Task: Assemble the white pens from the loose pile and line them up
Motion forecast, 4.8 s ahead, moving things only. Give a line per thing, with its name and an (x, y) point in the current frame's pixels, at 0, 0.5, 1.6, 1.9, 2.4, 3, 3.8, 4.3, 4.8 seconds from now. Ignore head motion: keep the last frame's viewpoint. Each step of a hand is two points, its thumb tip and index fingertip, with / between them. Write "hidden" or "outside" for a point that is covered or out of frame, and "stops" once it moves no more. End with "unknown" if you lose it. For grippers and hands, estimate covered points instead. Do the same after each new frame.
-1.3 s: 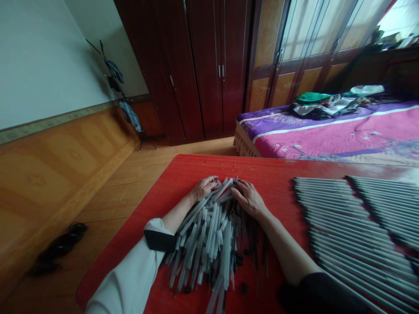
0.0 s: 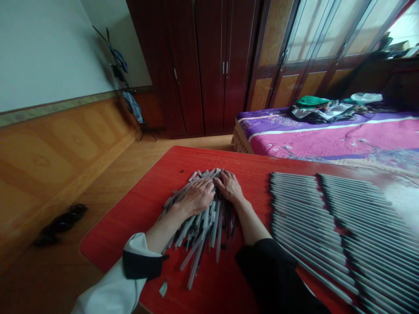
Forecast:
pile of white pen parts: (200, 218) (195, 208) (193, 211) stops
white pen barrel: hidden hidden hidden hidden (199, 312) (206, 292) (243, 232) (253, 236) (252, 236)
left hand: (214, 193)/(217, 189) (176, 195)/(182, 182) (174, 282)/(180, 266) (173, 301)/(179, 272) outside/(201, 297) (209, 304)/(211, 283) (247, 232)/(244, 215) (254, 236)/(256, 224) (260, 242)/(261, 230)
right hand: (214, 179)/(217, 173) (215, 179)/(218, 176) (323, 298)/(315, 300) (297, 301)/(287, 293) (241, 269)/(236, 261) (224, 264)/(221, 262) (267, 245)/(258, 232) (269, 227)/(268, 222) (267, 230)/(264, 223)

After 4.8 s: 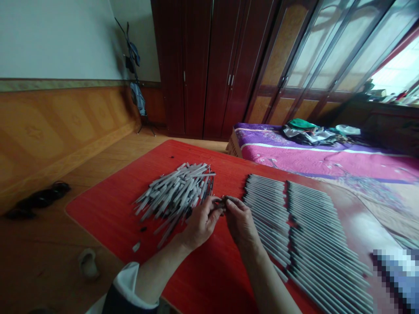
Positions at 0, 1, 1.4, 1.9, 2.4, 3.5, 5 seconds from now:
white pen barrel: (216, 205) (210, 205) (210, 207) (211, 207) (211, 206) (212, 206) (208, 201)
left hand: (221, 210)/(224, 202) (214, 208)/(217, 204) (214, 209)/(215, 207) (214, 209)/(215, 208) (213, 208)/(215, 206) (214, 209)/(216, 206) (210, 203)/(213, 200)
right hand: (227, 201)/(227, 198) (218, 204)/(217, 200) (217, 203)/(216, 208) (216, 203)/(215, 207) (219, 202)/(217, 205) (218, 203)/(216, 205) (219, 199)/(216, 203)

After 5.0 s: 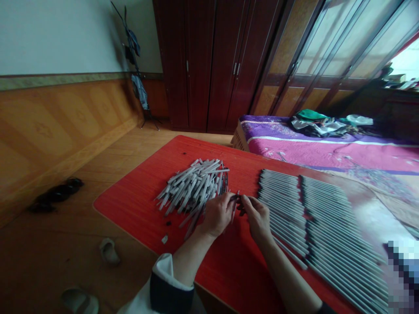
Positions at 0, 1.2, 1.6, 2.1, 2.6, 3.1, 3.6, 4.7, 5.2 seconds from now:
white pen barrel: (232, 199) (213, 191) (220, 193) (223, 196) (226, 198) (229, 202) (259, 240) (351, 309) (351, 309)
left hand: (234, 201)/(237, 199) (204, 180)/(202, 181) (210, 182)/(206, 182) (215, 184)/(211, 185) (218, 185)/(215, 187) (221, 187)/(217, 189) (254, 230)/(252, 225) (295, 284)/(291, 272) (211, 223)/(215, 222)
right hand: (243, 197)/(238, 201) (235, 214)/(239, 216) (245, 207)/(246, 208) (241, 208)/(241, 205) (243, 208)/(238, 209) (244, 209)/(239, 210) (285, 269)/(275, 255) outside/(363, 312) (253, 239)/(249, 235)

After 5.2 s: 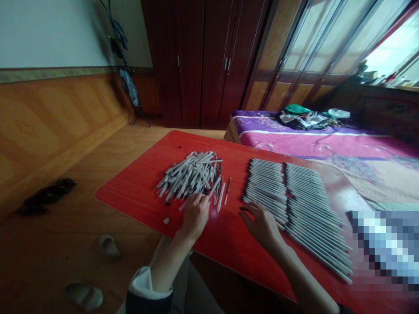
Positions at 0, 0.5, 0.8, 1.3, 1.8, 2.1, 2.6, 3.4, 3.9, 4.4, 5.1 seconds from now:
white pen barrel: (221, 197) (221, 197) (221, 197) hidden hidden hidden (207, 196) (211, 198) (209, 200) (204, 201) (171, 242)
thin ink refill: (228, 191) (228, 187) (233, 192) (240, 198) (246, 179) (241, 180) (231, 185) (227, 191) (224, 193) hidden hidden
left hand: (207, 202)/(210, 201) (210, 208)/(213, 207) (218, 203)/(223, 197) (231, 197)/(234, 196) (227, 199)/(229, 186) (226, 195)/(230, 187) (200, 203)/(204, 196) (201, 204)/(207, 197) (201, 205)/(208, 198) (202, 210)/(203, 199) (177, 243)/(180, 235)
right hand: (242, 211)/(239, 210) (228, 194)/(230, 196) (237, 202)/(239, 205) (247, 199)/(243, 193) (264, 174)/(261, 178) (259, 177)/(256, 179) (246, 179)/(243, 182) (243, 181)/(239, 184) (242, 182)/(238, 186) (233, 187)/(227, 182) (165, 205)/(166, 207)

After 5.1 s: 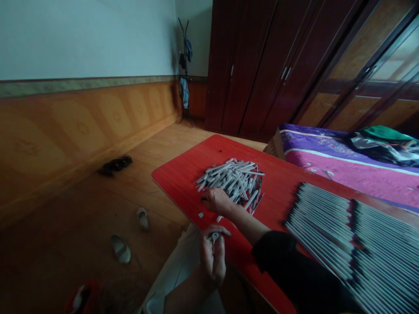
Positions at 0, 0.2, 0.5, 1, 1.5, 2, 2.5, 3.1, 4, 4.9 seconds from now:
white pen barrel: (214, 236) (211, 233) (230, 211) (252, 207) stops
small black pen end plug: (204, 200) (204, 200) (241, 189) (258, 200) (262, 204) (259, 205) hidden hidden hidden hidden
left hand: (219, 239)/(222, 234) (212, 235)/(217, 230) (229, 217)/(232, 211) (251, 218)/(257, 211) stops
right hand: (204, 201)/(204, 203) (205, 201)/(204, 204) (241, 192)/(237, 188) (269, 204)/(268, 200) (266, 207)/(265, 202) (263, 208)/(263, 203) (261, 208)/(260, 203) stops

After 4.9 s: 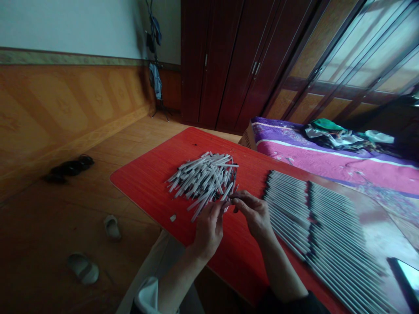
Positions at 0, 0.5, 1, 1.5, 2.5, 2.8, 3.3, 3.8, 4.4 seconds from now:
white pen barrel: (225, 203) (226, 204) (226, 202) (226, 202) (204, 209) (206, 214) (208, 218) stops
left hand: (223, 211)/(230, 203) (224, 212)/(231, 203) (224, 211)/(230, 202) (224, 211)/(231, 202) (199, 203)/(203, 201) (204, 207)/(205, 204) (208, 210)/(211, 209) (210, 210)/(213, 209) (208, 209)/(210, 204)
right hand: (234, 201)/(232, 198) (235, 200)/(233, 198) (238, 201)/(234, 197) (236, 201)/(232, 197) (242, 194)/(239, 193) (227, 200)/(227, 203) (236, 189)/(235, 193) (226, 182)/(225, 177) (228, 190)/(231, 187)

